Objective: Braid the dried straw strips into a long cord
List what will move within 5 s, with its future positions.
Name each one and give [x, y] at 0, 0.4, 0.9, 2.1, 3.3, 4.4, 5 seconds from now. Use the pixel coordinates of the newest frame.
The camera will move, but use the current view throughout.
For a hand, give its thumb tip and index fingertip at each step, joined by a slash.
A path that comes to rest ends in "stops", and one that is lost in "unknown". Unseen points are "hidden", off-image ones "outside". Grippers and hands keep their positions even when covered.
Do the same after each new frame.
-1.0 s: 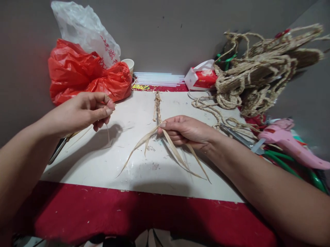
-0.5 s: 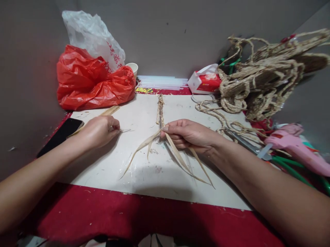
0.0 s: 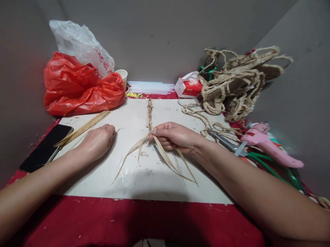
left hand: [112, 135]/[113, 137] [120, 134]/[120, 130] [145, 134]/[143, 133] [154, 136]/[149, 132] [153, 130]/[151, 137] [153, 131]/[150, 138] [149, 134]/[151, 139]
right hand: [151, 132]/[152, 139] [151, 133]/[151, 139] [151, 131]/[151, 138] [147, 132]/[160, 138] [152, 132]/[155, 138] [153, 134]/[153, 142] [158, 134]/[163, 143]

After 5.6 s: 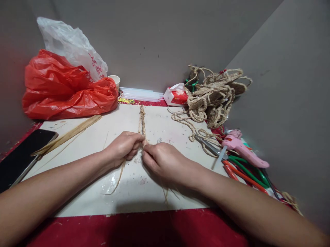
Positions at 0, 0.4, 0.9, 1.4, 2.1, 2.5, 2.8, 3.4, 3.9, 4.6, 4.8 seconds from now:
braided straw cord with loose ends: [143, 131] [143, 131] [144, 131] [143, 130] [143, 132] [142, 132] [143, 133] [140, 134] [137, 137] [135, 133] [137, 132]
left hand: [147, 139]/[139, 146] [148, 141]/[144, 145] [149, 143]/[147, 148] [144, 148]/[139, 151] [140, 134]/[143, 137] [143, 140]/[145, 149] [147, 142]/[143, 149] [142, 143]/[139, 149] [143, 145]/[134, 148] [139, 148]/[137, 149] [140, 146]/[138, 147]
right hand: [145, 153]/[148, 160] [152, 138]/[159, 150] [142, 140]/[154, 148] [143, 137]/[151, 147] [142, 139]/[145, 144] [143, 143]/[145, 149] [145, 143]/[148, 151] [143, 152]/[146, 162] [139, 150]/[147, 162] [129, 136]/[140, 148] [129, 138]/[144, 145]

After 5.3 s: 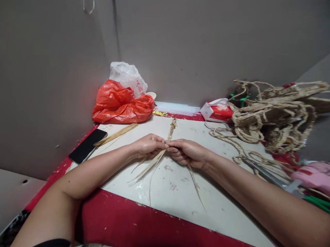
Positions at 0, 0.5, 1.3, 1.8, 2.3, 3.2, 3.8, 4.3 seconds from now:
braided straw cord with loose ends: [170, 137] [175, 134] [179, 133] [175, 133] [173, 134] [177, 130] stops
wide dried straw strip bunch: [117, 134] [117, 134] [136, 145] [144, 158] [164, 179] [148, 161] [145, 158] [148, 158]
left hand: [172, 147]/[162, 148] [142, 142]/[139, 149] [143, 126]/[139, 124] [160, 139]/[154, 137] [161, 145]/[157, 145] [166, 140]/[162, 134] [169, 142]/[165, 138] [166, 141]/[163, 139]
right hand: [166, 143]/[177, 150] [165, 142]/[173, 147] [166, 143]/[165, 148] [161, 140]/[161, 145] [161, 143]/[167, 148] [165, 137]/[169, 146] [166, 136]/[173, 146] [171, 138]/[174, 144]

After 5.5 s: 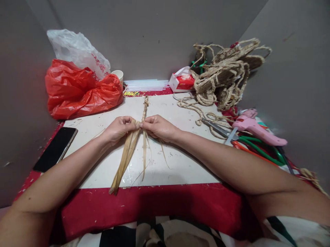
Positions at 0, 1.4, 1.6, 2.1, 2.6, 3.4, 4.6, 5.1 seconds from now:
wide dried straw strip bunch: [126, 154] [55, 124] [67, 126] [86, 129] stops
long narrow straw strip: hidden [113, 128] [122, 154] [126, 159] [130, 157] [129, 153] [131, 156] [138, 154]
left hand: [141, 127]/[136, 127] [79, 77]/[78, 82] [70, 90]/[72, 91] [140, 131]/[135, 139] [141, 130]/[135, 133] [136, 130]/[133, 129] [138, 123]/[137, 121] [141, 121]/[137, 130]
right hand: [137, 124]/[149, 129] [140, 127]/[141, 133] [140, 127]/[142, 132] [139, 122]/[143, 128] [137, 127]/[144, 132] [137, 126]/[146, 131] [137, 127]/[139, 132] [138, 129]/[140, 133]

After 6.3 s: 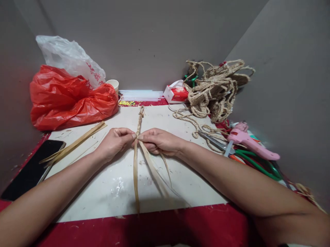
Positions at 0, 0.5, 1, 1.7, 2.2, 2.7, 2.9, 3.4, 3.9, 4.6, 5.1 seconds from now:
long narrow straw strip: [136, 172] [134, 175] [134, 174] [134, 175] [135, 174] [136, 174] [136, 174] [138, 173] [146, 164] [108, 188] [113, 173]
left hand: [138, 136]/[137, 140] [139, 138]/[138, 142] [141, 139]/[138, 143] [142, 139]/[138, 143] [144, 138]/[139, 143] [143, 138]/[139, 142] [143, 138]/[138, 141] [140, 136]/[137, 138] [132, 129]/[128, 131] [141, 144]/[139, 145] [135, 137]/[133, 139]
right hand: [138, 139]/[139, 146] [141, 143]/[149, 150] unknown

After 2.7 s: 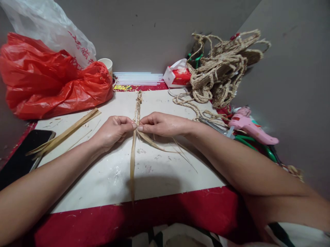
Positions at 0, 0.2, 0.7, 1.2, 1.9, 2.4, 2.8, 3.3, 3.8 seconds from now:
long narrow straw strip: [133, 163] [132, 163] [135, 163] [143, 152] [102, 180] [108, 163] [121, 174] [120, 171] [120, 170]
left hand: [140, 126]/[135, 130] [139, 126]/[135, 129] [137, 123]/[134, 125] [127, 115]/[123, 118] [138, 132]/[135, 133] [131, 124]/[129, 127] [139, 129]/[136, 130] [142, 129]/[136, 126] [144, 128]/[139, 133]
right hand: [137, 132]/[147, 134] [137, 132]/[147, 135] [134, 126]/[137, 136] [136, 128]/[140, 138] [138, 126]/[143, 135] [139, 127]/[146, 135] [138, 128]/[144, 135] stops

